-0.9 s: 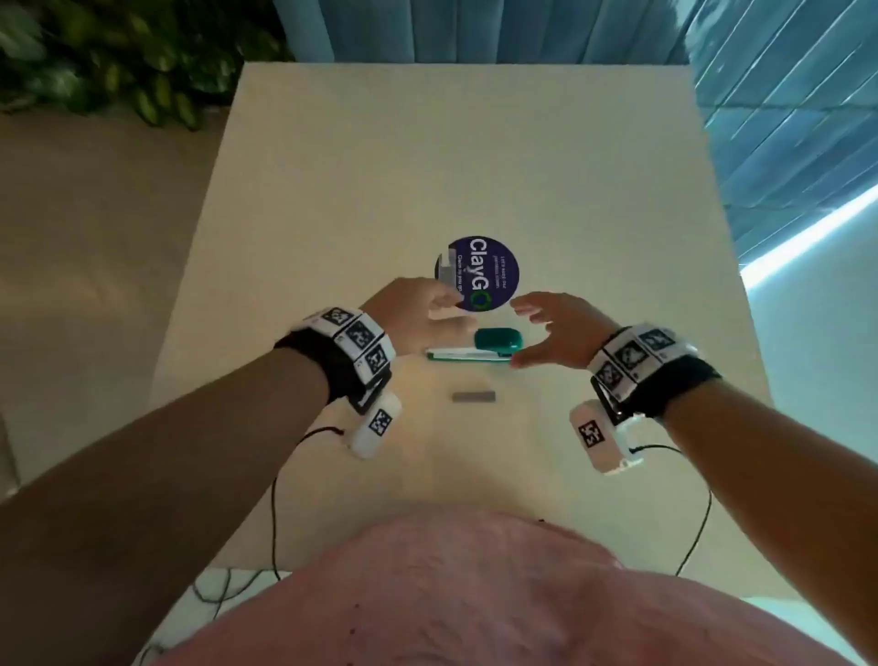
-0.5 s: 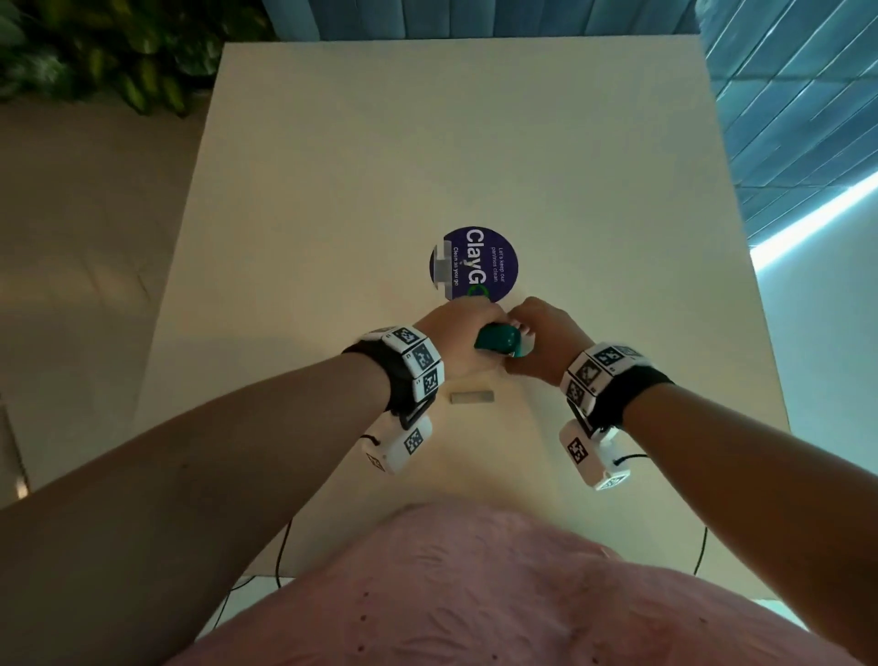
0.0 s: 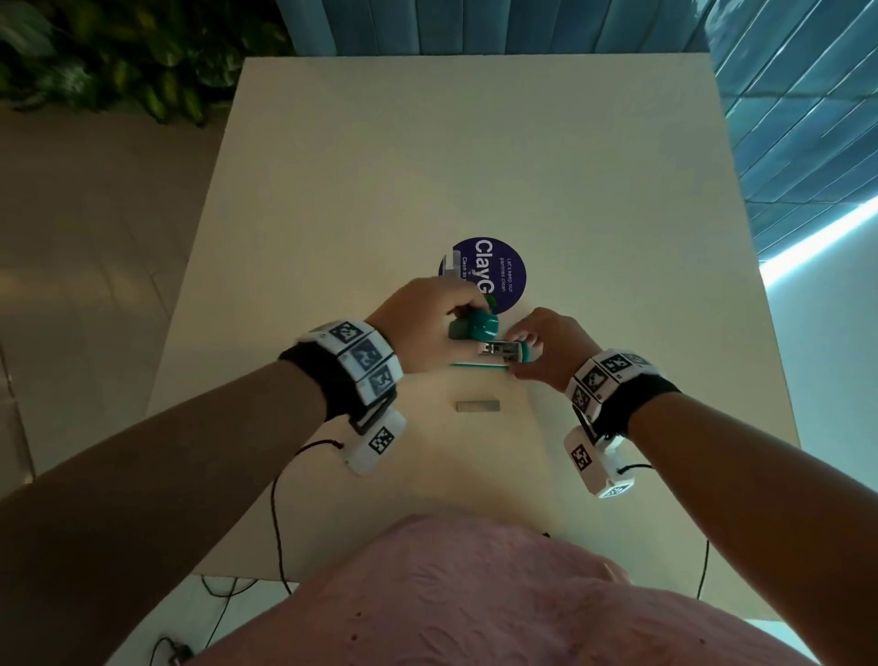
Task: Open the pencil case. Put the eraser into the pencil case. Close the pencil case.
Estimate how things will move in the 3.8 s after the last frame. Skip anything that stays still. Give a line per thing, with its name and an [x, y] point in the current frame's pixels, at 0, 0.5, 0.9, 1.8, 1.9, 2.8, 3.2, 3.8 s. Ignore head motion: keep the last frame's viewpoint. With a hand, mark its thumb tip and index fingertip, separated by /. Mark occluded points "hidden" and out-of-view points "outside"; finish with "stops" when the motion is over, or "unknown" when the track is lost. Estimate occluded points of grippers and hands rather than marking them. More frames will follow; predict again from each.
teal and white stapler: [487, 346] [436, 352] [436, 353] [435, 352] stops
small gray strip of staples: [477, 405] [477, 405] [477, 405] [479, 401] [481, 374] [492, 349] stops
left hand: [479, 348]/[484, 316] [358, 364]/[362, 347] [358, 371]/[363, 344] [365, 368]/[364, 341] [364, 368]/[364, 342] [365, 369]/[365, 342] [364, 369]/[364, 342] [371, 352]/[375, 319]
right hand: [511, 370]/[505, 345] [509, 369]/[504, 344] [509, 371]/[506, 344] [479, 407]/[473, 400] [482, 383]/[478, 376] [493, 351]/[486, 344] [487, 352]/[476, 339] [515, 373]/[513, 341]

